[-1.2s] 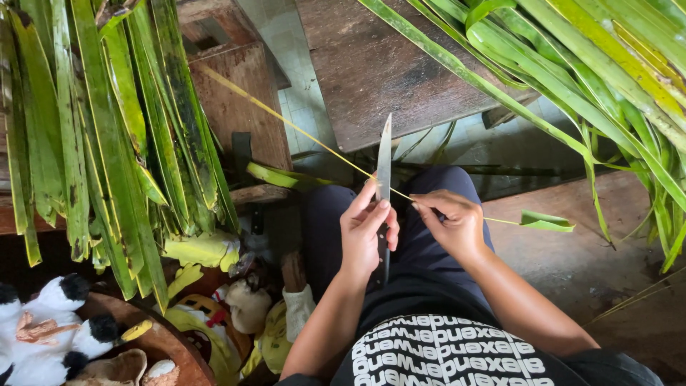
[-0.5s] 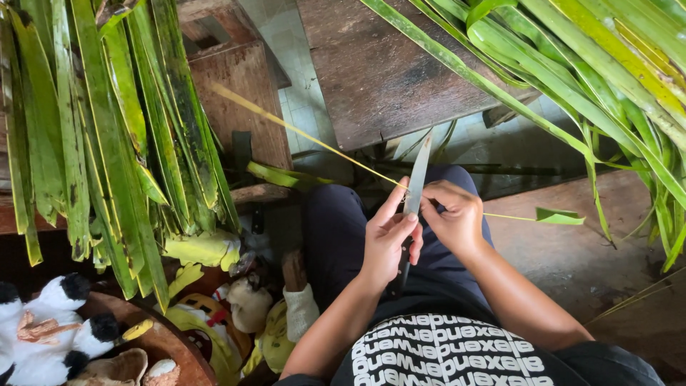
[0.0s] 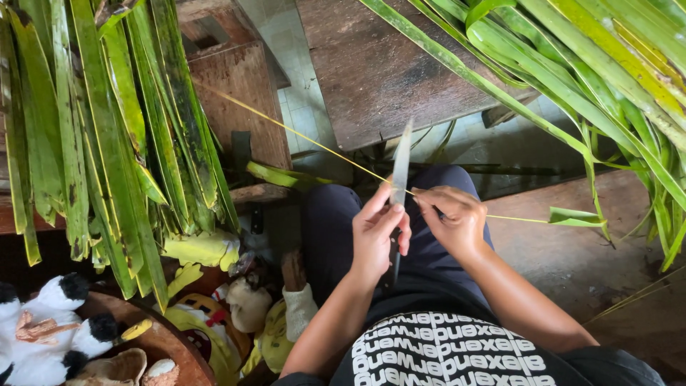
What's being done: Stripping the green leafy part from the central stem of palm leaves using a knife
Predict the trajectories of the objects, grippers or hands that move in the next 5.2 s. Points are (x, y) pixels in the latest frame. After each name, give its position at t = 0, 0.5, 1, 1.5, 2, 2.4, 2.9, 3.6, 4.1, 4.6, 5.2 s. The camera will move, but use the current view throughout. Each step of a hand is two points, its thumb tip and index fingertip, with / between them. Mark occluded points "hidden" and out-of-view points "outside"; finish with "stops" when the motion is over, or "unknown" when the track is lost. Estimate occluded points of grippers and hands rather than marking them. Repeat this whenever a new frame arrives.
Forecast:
black-handled knife: (398, 197) (390, 193) (400, 200) (414, 207) (415, 208) (414, 207) (404, 199) (422, 208) (417, 208) (411, 203) (413, 209)
thin palm stem with leaf tip: (409, 193) (412, 195) (377, 175) (371, 165) (397, 185) (423, 197) (417, 196) (367, 160) (376, 166) (370, 150) (426, 200)
left hand: (401, 207)/(392, 176) (394, 203)/(383, 170) (402, 208)/(394, 178) (413, 219)/(410, 183) (415, 219)/(412, 181) (415, 216)/(409, 180) (405, 209)/(397, 175) (419, 222)/(418, 185) (415, 219)/(412, 184) (409, 216)/(406, 180) (416, 218)/(410, 182)
right hand: (421, 193)/(416, 196) (422, 197)/(417, 198) (426, 204)/(424, 199) (421, 203)/(421, 200) (426, 199)/(424, 202) (427, 196)/(425, 201) (424, 200)/(425, 205) (430, 199)/(427, 206) (428, 204)/(424, 208) (425, 203)/(420, 202) (431, 196)/(426, 196)

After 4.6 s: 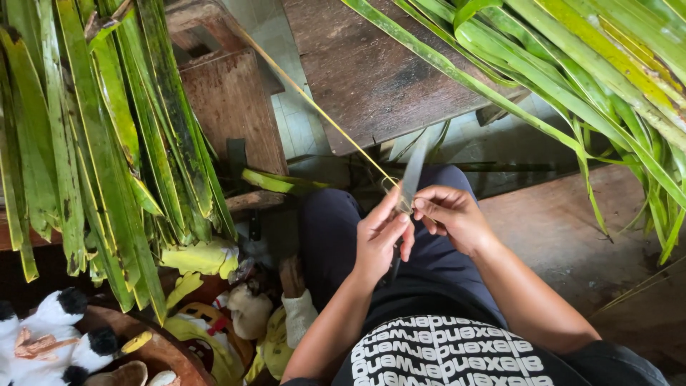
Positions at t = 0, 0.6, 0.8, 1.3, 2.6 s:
thin palm stem with leaf tip: (362, 152) (421, 200) (450, 210) (391, 185) (442, 214)

